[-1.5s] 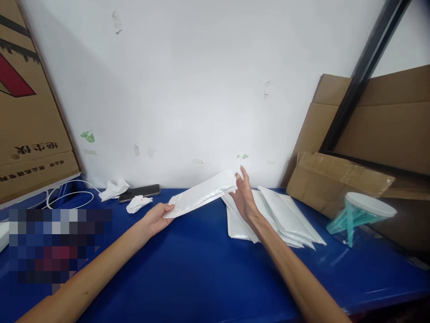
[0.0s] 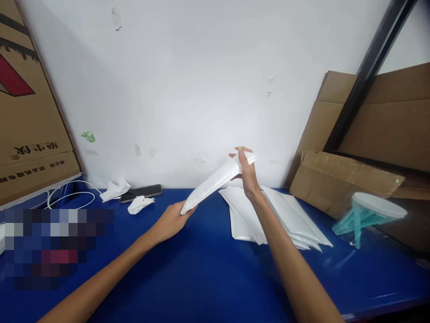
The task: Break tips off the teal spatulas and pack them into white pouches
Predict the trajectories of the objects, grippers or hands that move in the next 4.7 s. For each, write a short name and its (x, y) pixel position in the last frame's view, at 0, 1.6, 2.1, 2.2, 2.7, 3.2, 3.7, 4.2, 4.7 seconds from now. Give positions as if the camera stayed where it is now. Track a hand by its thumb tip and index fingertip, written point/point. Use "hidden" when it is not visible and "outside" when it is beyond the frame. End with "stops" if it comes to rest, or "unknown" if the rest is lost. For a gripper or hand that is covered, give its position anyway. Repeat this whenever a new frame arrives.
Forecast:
white bubble pouch: (216, 181) (326, 198) (288, 209) (288, 209) (316, 218) (313, 220) (310, 224) stops
white bubble pouch: hidden hidden hidden hidden (284, 212) (290, 211) (253, 198) (206, 217) (231, 205)
bunch of teal spatulas: hidden (194, 214) (197, 215) (198, 214) (200, 215) (200, 216) (197, 223) stops
left hand: (197, 206)/(195, 213) (184, 218)/(180, 215) (187, 221)/(195, 207) (189, 222)/(196, 213) (193, 222)/(195, 221) (202, 232)/(195, 225) (199, 206)/(198, 195) (178, 188)/(177, 196) (189, 201)/(186, 193)
right hand: (242, 150)/(237, 150) (336, 194)/(344, 190) (296, 208)/(291, 206) (290, 208)/(286, 207) (277, 214)/(283, 206) (303, 207)/(299, 201) (274, 203)/(262, 192) (244, 210)/(224, 210) (262, 204)/(257, 201)

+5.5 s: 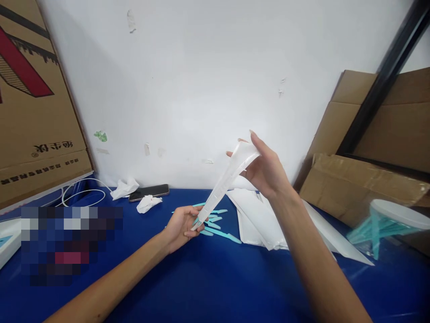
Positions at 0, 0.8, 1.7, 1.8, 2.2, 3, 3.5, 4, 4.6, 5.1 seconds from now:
white bubble pouch: (227, 179) (226, 189) (230, 181) (233, 179) (251, 176) (266, 177) (328, 209) (325, 233) stops
white bubble pouch: (259, 218) (259, 218) (259, 218) (259, 218) (259, 218) (259, 218) (259, 218) (259, 218) (259, 203) (247, 217)
bunch of teal spatulas: hidden hidden (196, 205) (196, 202) (206, 206) (207, 203) (205, 211) (206, 213) hidden hidden
left hand: (202, 214)/(209, 210) (212, 220)/(206, 223) (203, 204)/(201, 211) (202, 203)/(198, 211) (204, 208)/(197, 218) (202, 210)/(196, 217) (198, 217)/(193, 218) (199, 221)/(192, 212) (201, 211)/(195, 212) (200, 201)/(197, 185)
right hand: (252, 133)/(242, 141) (254, 149)/(239, 153) (263, 151)/(249, 153) (267, 151)/(253, 152) (283, 153)/(270, 151) (298, 155)/(289, 154) (347, 210)/(368, 201) unknown

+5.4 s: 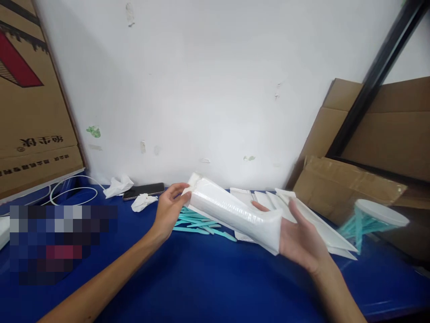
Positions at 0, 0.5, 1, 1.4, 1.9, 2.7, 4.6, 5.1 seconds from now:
white bubble pouch: (232, 212) (237, 205) (226, 187) (235, 184) (241, 189) (224, 181) hidden (303, 224)
bunch of teal spatulas: hidden hidden (184, 215) (197, 218) (203, 221) hidden (196, 207) (198, 208)
left hand: (194, 192)/(189, 187) (198, 209)/(203, 200) (192, 200)/(197, 202) (200, 213)/(209, 205) (216, 229)/(218, 223) (210, 212)/(213, 206) (184, 207)/(181, 212) (181, 209)/(183, 210)
right hand: (282, 200)/(251, 204) (274, 192)/(269, 195) (249, 165)/(242, 152) (263, 162)/(256, 151) (267, 159)/(254, 156) (214, 197)/(212, 191) unknown

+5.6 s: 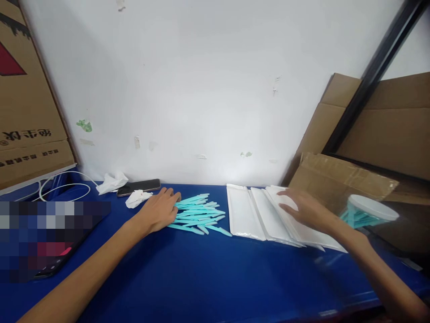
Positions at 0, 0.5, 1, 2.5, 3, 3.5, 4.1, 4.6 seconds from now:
white bubble pouch: (270, 216) (270, 216) (270, 216) (248, 201) (240, 213) (244, 213) (231, 183) (219, 177)
left hand: (174, 205)/(180, 203) (198, 228)/(201, 201) (200, 224)/(200, 202) (196, 200)/(197, 183) (195, 193)/(193, 187) (196, 209)/(199, 196) (189, 196)/(197, 200) (191, 195)/(196, 201)

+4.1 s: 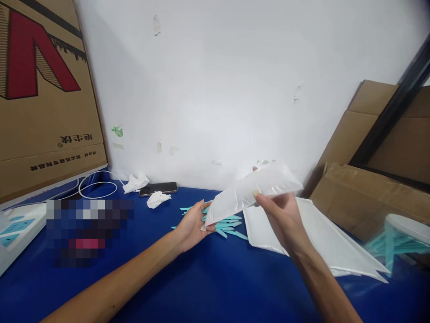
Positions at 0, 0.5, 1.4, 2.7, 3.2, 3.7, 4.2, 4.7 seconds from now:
white bubble pouch: (252, 191) (240, 183) (262, 190) (256, 200) (255, 199) (259, 216) (265, 216) (290, 218)
bunch of teal spatulas: hidden (202, 215) (211, 214) (208, 215) (206, 216) (210, 225) (210, 223) (212, 212)
left hand: (207, 200)/(214, 204) (208, 200)/(213, 206) (223, 222)/(223, 208) (220, 226)/(224, 214) (217, 226)/(222, 224) (217, 234)/(225, 230) (211, 229)/(222, 225) (193, 213)/(207, 208)
right hand: (255, 194)/(265, 166) (246, 175)/(263, 145) (276, 183)/(275, 163) (267, 200)/(266, 202) (263, 198)/(262, 201) (248, 217)/(242, 217) (252, 221)/(241, 215) (275, 221)/(269, 219)

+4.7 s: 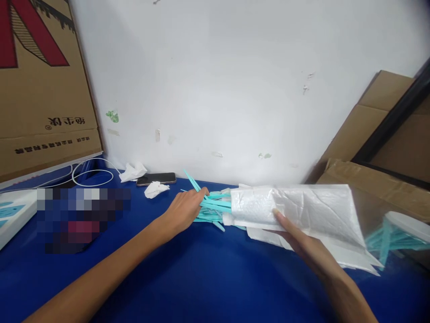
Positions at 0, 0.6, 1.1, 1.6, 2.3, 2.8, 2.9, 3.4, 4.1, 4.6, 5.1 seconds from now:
white bubble pouch: (292, 212) (367, 226) (342, 242) stops
bunch of teal spatulas: (208, 214) (208, 214) (208, 214) (206, 207) (205, 209) (209, 209) (208, 210) (203, 207) stops
left hand: (193, 204)/(206, 199) (195, 206)/(194, 200) (190, 208)/(195, 199) (183, 207)/(189, 202) (195, 203)/(200, 198) (203, 224)/(200, 217) (205, 224)/(204, 212) (206, 226)/(212, 206) (208, 220)/(211, 213) (207, 220)/(203, 216) (205, 220)/(200, 216)
right hand: (276, 215)/(270, 213) (350, 220)/(345, 224) (261, 251)/(252, 247) (213, 220)/(208, 214) (224, 215)/(220, 198) (234, 213)/(226, 204) (231, 217)/(223, 206) (225, 229)/(223, 209) (229, 217)/(225, 216) (227, 220)/(219, 214) (228, 217)/(220, 213)

